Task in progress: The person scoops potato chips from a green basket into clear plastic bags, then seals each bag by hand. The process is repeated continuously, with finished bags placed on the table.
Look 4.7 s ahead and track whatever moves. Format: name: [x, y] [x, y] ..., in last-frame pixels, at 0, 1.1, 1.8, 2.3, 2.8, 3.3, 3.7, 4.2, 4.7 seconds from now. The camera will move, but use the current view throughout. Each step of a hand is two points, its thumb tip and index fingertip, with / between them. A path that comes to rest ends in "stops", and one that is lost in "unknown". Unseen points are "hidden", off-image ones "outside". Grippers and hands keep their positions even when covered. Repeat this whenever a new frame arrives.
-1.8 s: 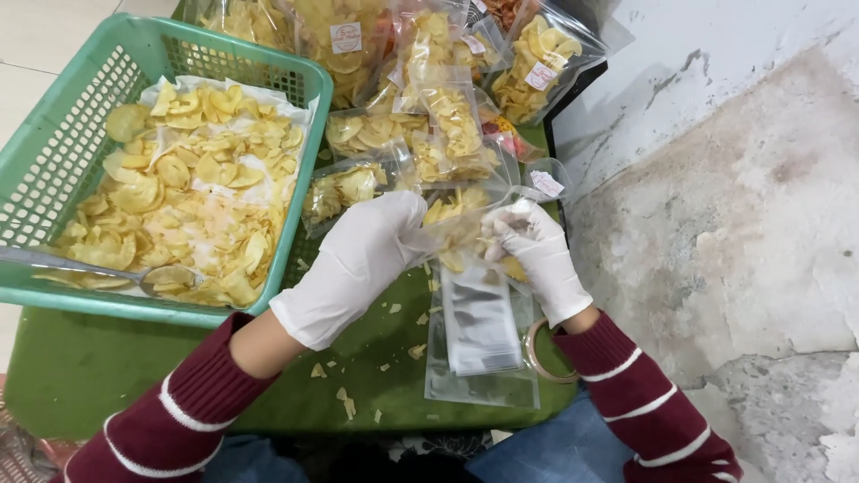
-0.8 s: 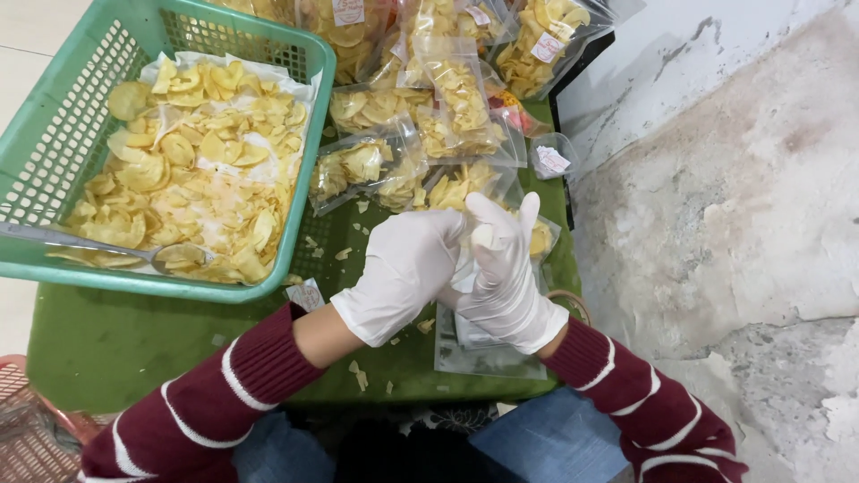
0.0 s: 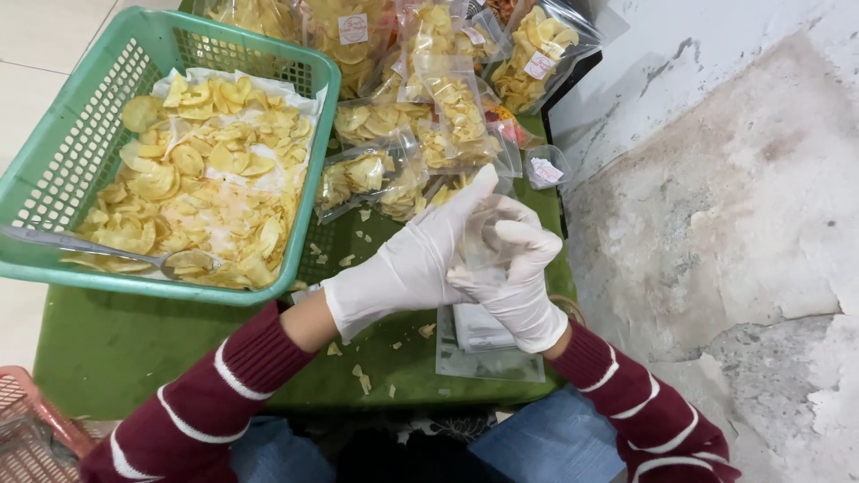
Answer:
clear plastic zip bag: [481, 244] [476, 248] [462, 243] [443, 226] [393, 180] [408, 166] [411, 168] [368, 200] [373, 195]
left hand: [525, 278]/[494, 197] [488, 275]/[508, 186] [477, 268]/[489, 166] [470, 232]/[465, 167] [421, 167]/[341, 91] [435, 228]/[367, 99] [394, 240]/[375, 97] [246, 127]/[223, 77] [242, 104]/[242, 92]
right hand: [443, 276]/[503, 228] [455, 265]/[465, 212] [480, 255]/[497, 201] [434, 274]/[471, 141] [376, 197]/[379, 138] [421, 175]/[435, 81] [386, 149]/[433, 90] [343, 192]/[382, 119] [345, 192]/[372, 118]

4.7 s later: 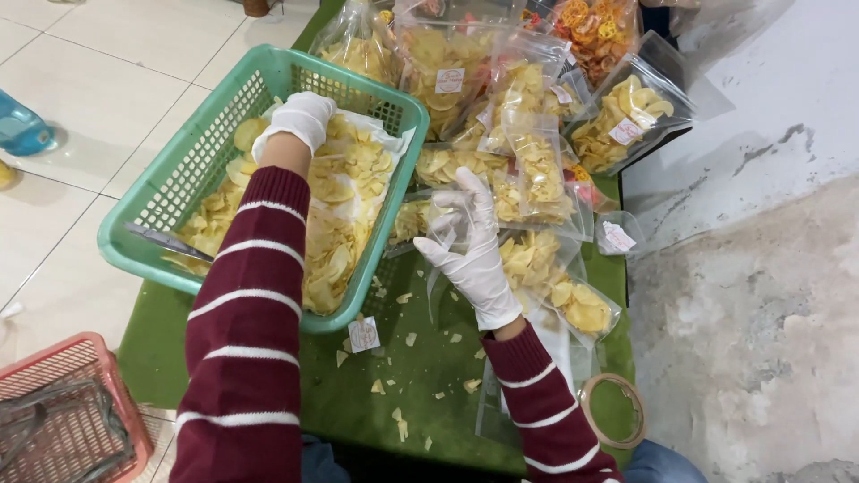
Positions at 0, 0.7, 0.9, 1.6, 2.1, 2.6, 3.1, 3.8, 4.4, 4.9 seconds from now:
clear plastic zip bag: [446, 248] [446, 246] [446, 248] [454, 238] [454, 242] [454, 242] [452, 241] [519, 239] [513, 243] [512, 254]
handful of potato chips: hidden [314, 82] [360, 81] [454, 182] [446, 217] [455, 227] [457, 229] [547, 220] [540, 225] [534, 231]
left hand: [332, 133]/[333, 121] [315, 100]/[322, 81] [365, 96]/[362, 78] [443, 193]/[446, 177] [447, 199]/[438, 188] [433, 210]/[463, 207] [437, 236]/[474, 197] [591, 201]/[605, 168] [530, 237]/[583, 138] [556, 194]/[591, 154]
right hand: [419, 240]/[459, 175] [418, 237]/[458, 174] [421, 239]/[457, 176] [402, 250]/[455, 186] [408, 249]/[456, 175] [421, 243]/[480, 176] [478, 175]/[427, 164] [575, 207]/[590, 200] [534, 212]/[533, 206] [556, 200]/[564, 200]

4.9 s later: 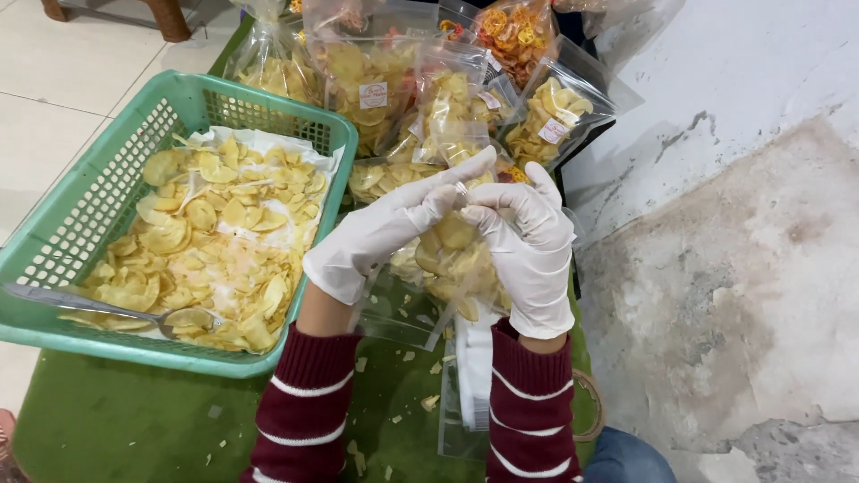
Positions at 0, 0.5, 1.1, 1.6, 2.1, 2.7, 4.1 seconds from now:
clear plastic zip bag: [427, 266] [435, 262] [457, 245] [449, 238] [436, 232] [437, 238] [453, 235]
handful of potato chips: [446, 239] [431, 258] [460, 243] [449, 226] [437, 223] [432, 235] hidden
left hand: [451, 200]/[493, 155] [461, 200]/[499, 175] [460, 197]/[501, 159] [447, 188]/[485, 169] [436, 197]/[479, 161] [444, 193]/[476, 171] [471, 187]/[499, 153]
right hand: [467, 205]/[475, 204] [453, 229]/[463, 220] [489, 202]/[498, 188] [498, 207]/[483, 199] [466, 207]/[468, 201] [498, 212]/[458, 199] [471, 184]/[477, 195]

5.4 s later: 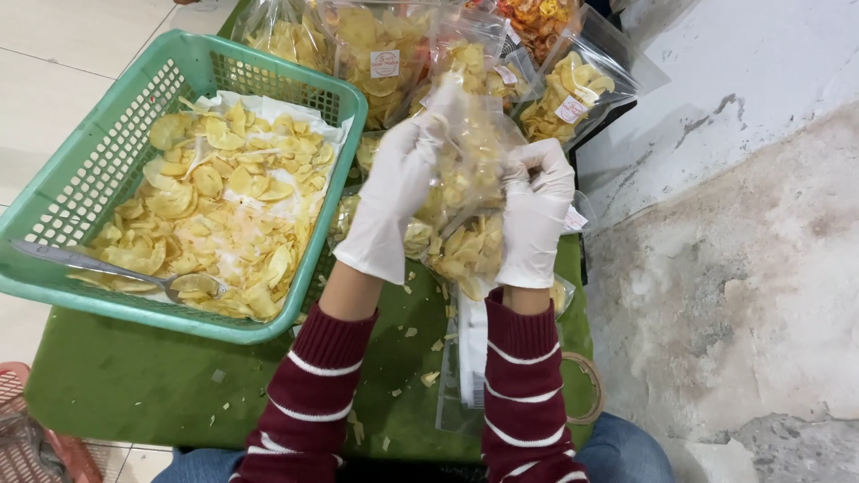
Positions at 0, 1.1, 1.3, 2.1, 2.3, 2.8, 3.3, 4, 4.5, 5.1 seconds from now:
clear plastic zip bag: [467, 174] [486, 235] [451, 248] [389, 276] stops
handful of potato chips: [443, 199] [463, 260] [428, 275] [378, 302] stops
left hand: [460, 138]/[470, 143] [503, 161]/[511, 173] [488, 173]/[489, 158] [191, 255]/[174, 202] [175, 257]/[167, 204] [157, 223]/[143, 207] [261, 213]/[256, 197] [253, 326]/[289, 235] [258, 314]/[283, 257] [233, 238]/[239, 208]
right hand: [499, 148]/[503, 166] [528, 193]/[527, 209] [496, 225]/[494, 242] [426, 253]/[435, 259] stops

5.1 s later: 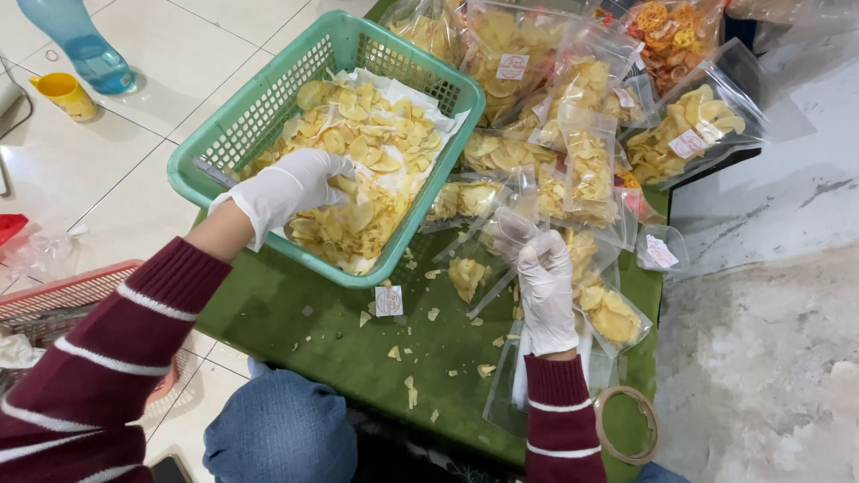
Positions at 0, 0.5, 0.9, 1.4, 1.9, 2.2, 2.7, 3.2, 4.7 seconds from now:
handful of potato chips: [342, 185] [520, 137] [559, 187] [553, 194] [551, 193] [553, 190] [400, 140] hidden hidden
left hand: [342, 196]/[352, 172] [529, 143]/[539, 112] [584, 197]/[597, 157] [576, 207]/[597, 173] [567, 200]/[584, 176] [562, 197]/[582, 176] [406, 156]/[414, 133] [379, 159]/[382, 142] [544, 241]/[543, 214]

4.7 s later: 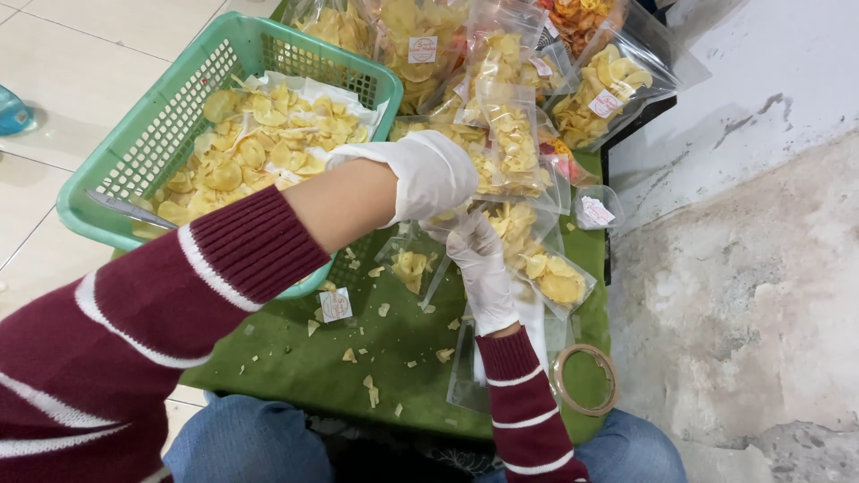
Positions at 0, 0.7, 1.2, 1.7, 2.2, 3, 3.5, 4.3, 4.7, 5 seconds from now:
handful of potato chips: hidden hidden hidden hidden [303, 167] [464, 176] [452, 205] [432, 234] stops
left hand: [465, 219]/[464, 192] [449, 216]/[449, 183] [296, 194]/[301, 173] [311, 246]/[309, 199] [307, 186]/[306, 170] [472, 161]/[469, 141] [465, 200]/[465, 174] [456, 218]/[459, 203] [470, 198]/[479, 178] [468, 191]/[476, 164]
right hand: [441, 233]/[451, 230] [446, 232]/[457, 230] [447, 231]/[457, 240] [446, 231]/[457, 239] [446, 232]/[458, 239] [451, 234]/[456, 244] [449, 233]/[461, 241] [444, 235]/[458, 235] [449, 230]/[466, 240] [456, 230]/[465, 238]

